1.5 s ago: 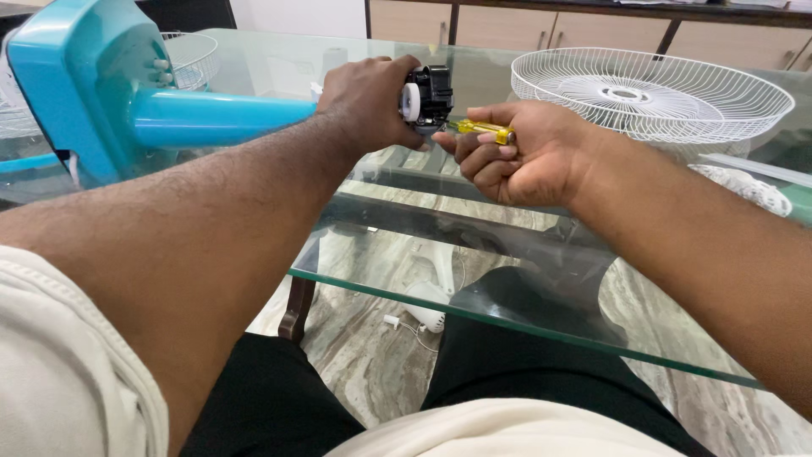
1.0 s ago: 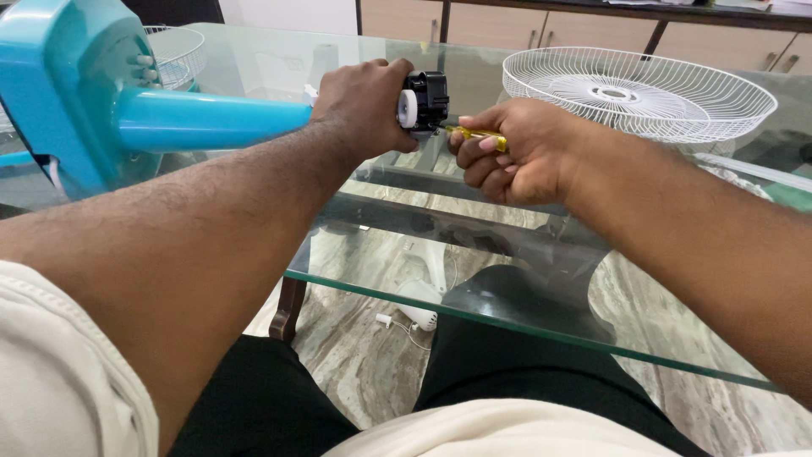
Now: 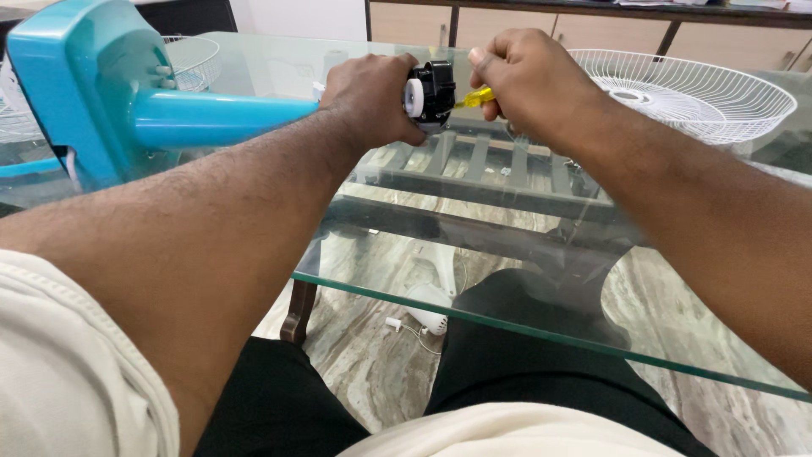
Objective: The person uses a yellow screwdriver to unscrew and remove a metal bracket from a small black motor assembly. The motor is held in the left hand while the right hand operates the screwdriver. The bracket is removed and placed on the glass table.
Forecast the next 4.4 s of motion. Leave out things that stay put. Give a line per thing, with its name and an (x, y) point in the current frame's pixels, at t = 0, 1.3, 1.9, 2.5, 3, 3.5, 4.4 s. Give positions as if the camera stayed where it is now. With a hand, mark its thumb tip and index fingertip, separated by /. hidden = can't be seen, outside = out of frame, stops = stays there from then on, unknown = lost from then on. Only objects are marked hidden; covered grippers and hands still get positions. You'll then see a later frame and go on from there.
yellow screwdriver: (480, 96) (474, 100) (491, 71) (479, 71) (477, 77) (473, 86) (485, 71)
right hand: (476, 55)/(478, 86) (457, 114)/(468, 103) (477, 85)/(491, 67) (469, 85)/(472, 66) (464, 87)/(483, 68) (484, 80)/(505, 70) (461, 80)/(473, 65)

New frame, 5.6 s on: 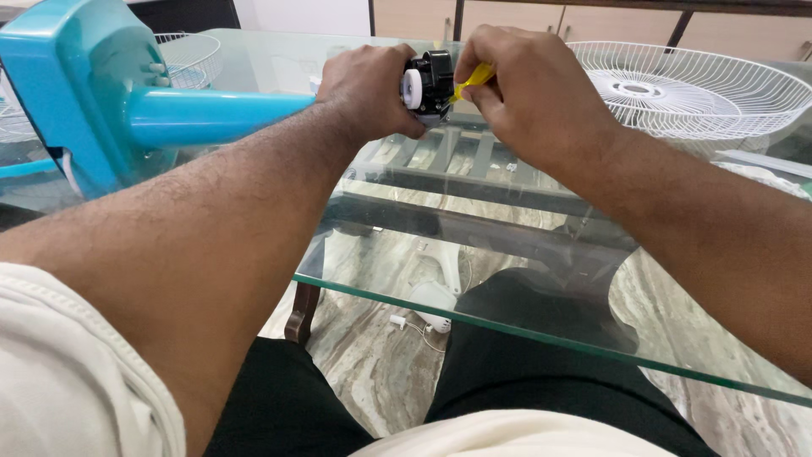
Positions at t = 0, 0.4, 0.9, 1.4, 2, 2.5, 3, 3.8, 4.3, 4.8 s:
yellow screwdriver: (477, 77) (487, 65) (485, 68) (490, 64) (481, 73) (474, 87) (472, 85) (476, 86) (488, 80) (488, 82)
right hand: (463, 89)/(472, 76) (474, 80)/(482, 57) (475, 83)/(482, 63) (468, 79)/(488, 58) (462, 88)/(479, 69) (476, 74)/(501, 62) (474, 76)/(500, 70) (485, 79)/(506, 78) (460, 86)/(478, 68) (467, 88)/(478, 82)

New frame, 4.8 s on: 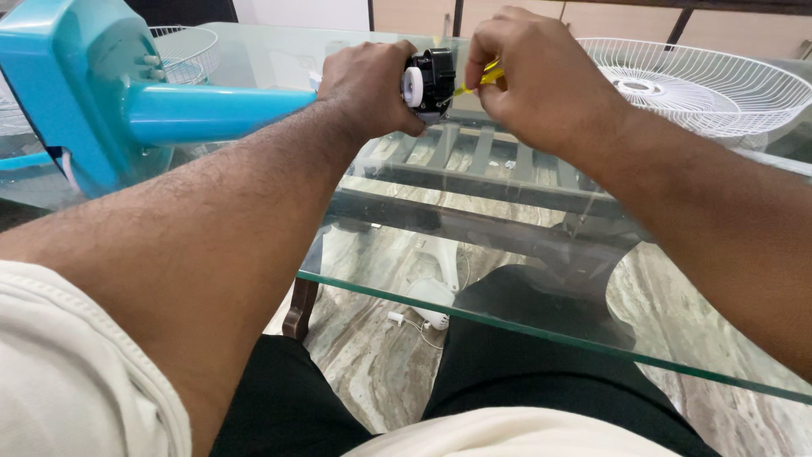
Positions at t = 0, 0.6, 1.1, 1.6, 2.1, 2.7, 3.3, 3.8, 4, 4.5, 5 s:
yellow screwdriver: (487, 76) (477, 73) (493, 67) (493, 64) (492, 77) (475, 95) (464, 83) (466, 82) (468, 93) (522, 126) (582, 99)
right hand: (467, 82)/(477, 76) (453, 93)/(465, 73) (468, 84)/(478, 67) (465, 87)/(483, 76) (487, 100)/(474, 83) (440, 120)/(457, 120) (441, 108)/(446, 106) (442, 105)/(450, 107) (455, 123)/(463, 122) (532, 160)/(538, 157) (569, 137)/(572, 129)

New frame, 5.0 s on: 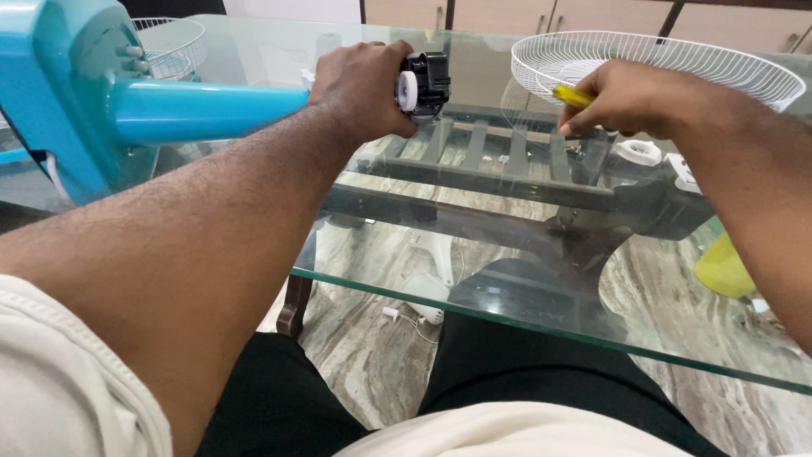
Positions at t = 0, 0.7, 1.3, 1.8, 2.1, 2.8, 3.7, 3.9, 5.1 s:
yellow screwdriver: (575, 96) (568, 106) (571, 111) (563, 121) (542, 61) (474, 83) (476, 81) (476, 80) (446, 75)
right hand: (562, 134)/(565, 126) (558, 140)/(565, 131) (567, 143)/(576, 131) (566, 148)/(557, 140) (532, 75)/(535, 100) (460, 87)/(460, 82) (459, 84)/(464, 79) (459, 83)/(463, 81) (433, 89)/(448, 66)

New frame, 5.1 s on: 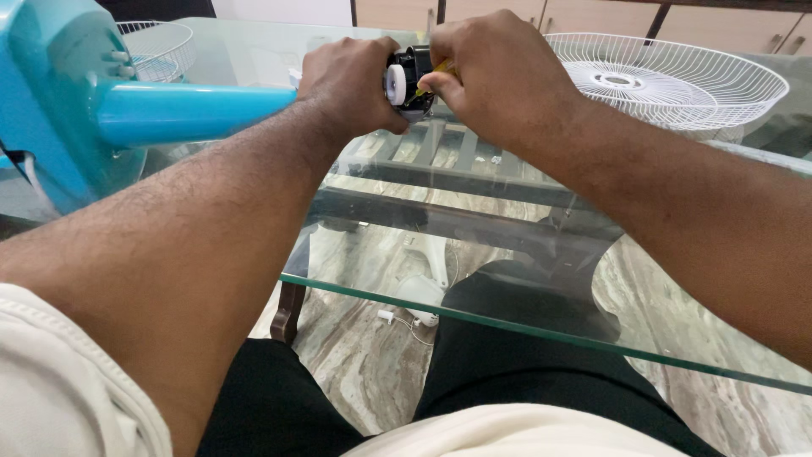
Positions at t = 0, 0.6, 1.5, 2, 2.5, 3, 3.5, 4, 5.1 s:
yellow screwdriver: (435, 76) (436, 77) (451, 144) (449, 138) (437, 138) (435, 130) (438, 136) (441, 143) (461, 138)
blue table fan body with black motor: (160, 113) (153, 111) (161, 121) (165, 120) stops
left hand: (404, 129)/(388, 68) (398, 130)/(384, 68) (403, 150)/(396, 72) (407, 160)/(402, 77) (396, 149)/(398, 80) (399, 151)/(398, 78) (401, 152)/(400, 77) (402, 152)/(401, 81) (401, 151)/(407, 80)
right hand: (422, 90)/(436, 67) (436, 86)/(431, 64) (441, 124)/(434, 154) (442, 121)/(422, 138) (430, 131)/(423, 160) (435, 143)/(433, 157) (450, 132)/(437, 126) (440, 128)/(435, 149) (446, 128)/(432, 134)

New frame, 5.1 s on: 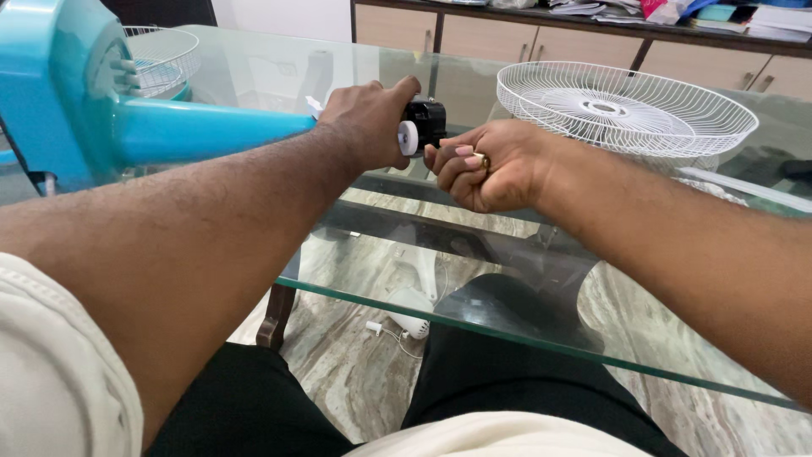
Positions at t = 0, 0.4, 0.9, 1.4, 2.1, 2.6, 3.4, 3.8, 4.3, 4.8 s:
yellow screwdriver: (462, 155) (438, 154) hidden hidden (452, 173) (461, 179) (455, 180) (456, 172) (456, 169) (467, 168)
blue table fan body with black motor: (175, 129) (174, 130) (173, 129) (171, 129) (165, 115) (162, 118) (168, 127) stops
left hand: (402, 164)/(410, 96) (400, 166)/(408, 100) (400, 165)/(406, 98) (398, 164)/(405, 99) (407, 172)/(404, 93) (399, 178)/(404, 89) (391, 176)/(421, 83) (379, 164)/(362, 156) (367, 108)/(379, 127) (375, 106)/(395, 126)
right hand: (447, 145)/(434, 150) (437, 146)/(434, 162) (430, 151)/(437, 178) (430, 160)/(448, 167) (435, 164)/(433, 173) (444, 168)/(440, 181) (439, 170)/(436, 180) (438, 160)/(437, 167) (440, 158)/(439, 163) (449, 155)/(450, 150)

